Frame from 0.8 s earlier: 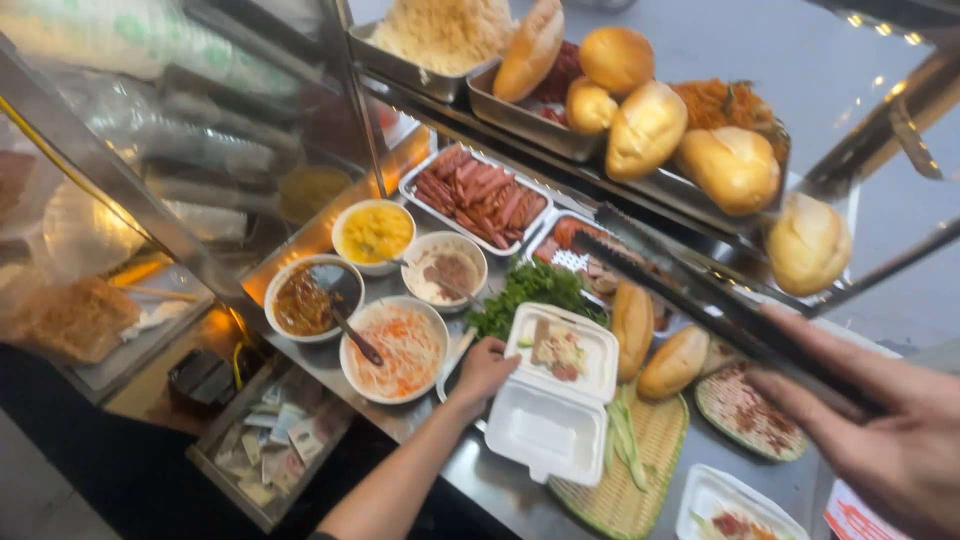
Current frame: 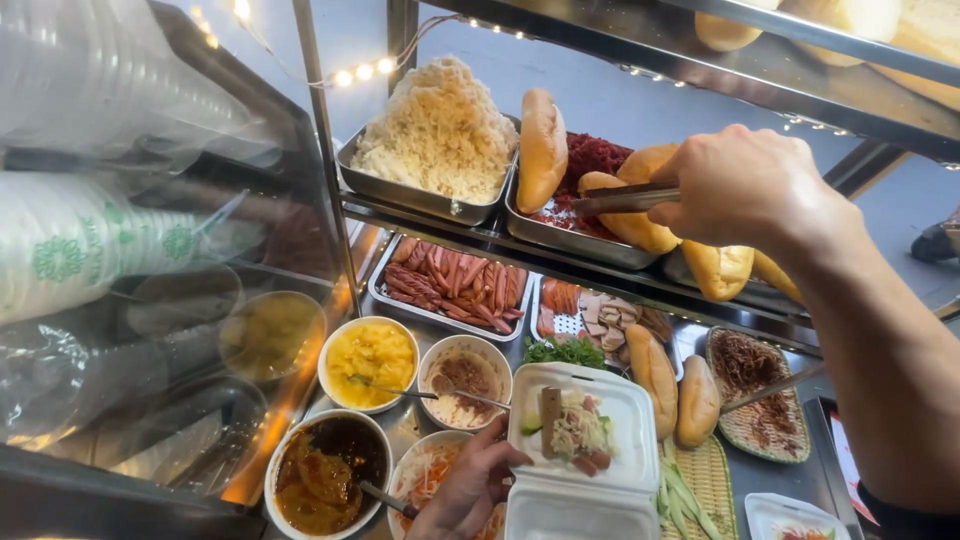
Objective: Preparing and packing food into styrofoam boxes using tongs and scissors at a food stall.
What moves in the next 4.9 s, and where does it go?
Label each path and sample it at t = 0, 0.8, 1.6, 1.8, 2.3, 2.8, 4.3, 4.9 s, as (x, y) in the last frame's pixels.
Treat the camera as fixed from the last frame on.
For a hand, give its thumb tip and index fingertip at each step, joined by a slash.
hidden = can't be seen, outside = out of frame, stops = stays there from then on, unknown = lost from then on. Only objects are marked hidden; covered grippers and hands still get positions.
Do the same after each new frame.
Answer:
white styrofoam clamshell box with food: (582, 474) (565, 444) (570, 421) (571, 412) (586, 433) (670, 457) (720, 463) (724, 458)
metal tongs: (645, 197) (661, 191) (714, 253) (704, 359) (747, 410) (922, 420) (810, 205) (869, 218)
pinch of red shredded jerky: hidden hidden (567, 223) (555, 350) (568, 368) (655, 395) (705, 406) (707, 398)
left hand: (527, 456)/(536, 419) (496, 382)/(536, 381) (499, 340)/(550, 341) (511, 340)/(522, 331) (554, 382)/(543, 351) (634, 392)/(619, 359) (688, 398)/(661, 373) (685, 395)/(663, 371)
right hand: (665, 204)/(659, 195) (665, 205)/(689, 211) (738, 293)/(728, 245) (738, 402)/(715, 333) (772, 458)/(754, 392) outside/(951, 402) (814, 228)/(833, 213) (883, 249)/(884, 216)

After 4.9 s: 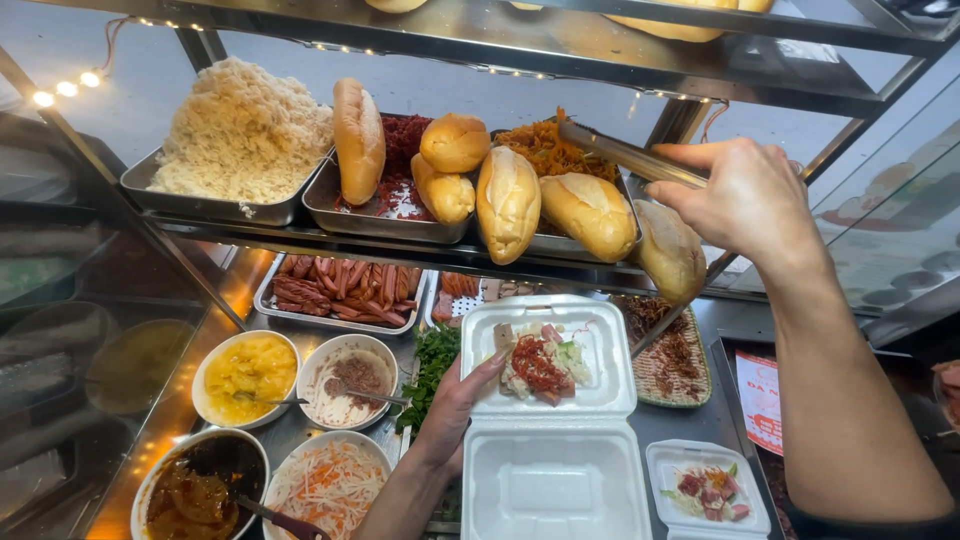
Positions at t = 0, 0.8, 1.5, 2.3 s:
white styrofoam clamshell box with food: (552, 420) (583, 478) (673, 536) (617, 502)
metal tongs: (642, 160) (721, 515) outside (870, 511)
pinch of red shredded jerky: (535, 363) (574, 420) (648, 483) (604, 460)
pinch of orange shredded jerky: (562, 126) (596, 411) (655, 467) (611, 445)
left hand: (502, 364)/(503, 343) (567, 438)/(559, 397) (617, 475)/(603, 458) (559, 445)/(563, 454)
right hand: (651, 189)/(661, 156) outside/(751, 515) outside outside/(887, 539)

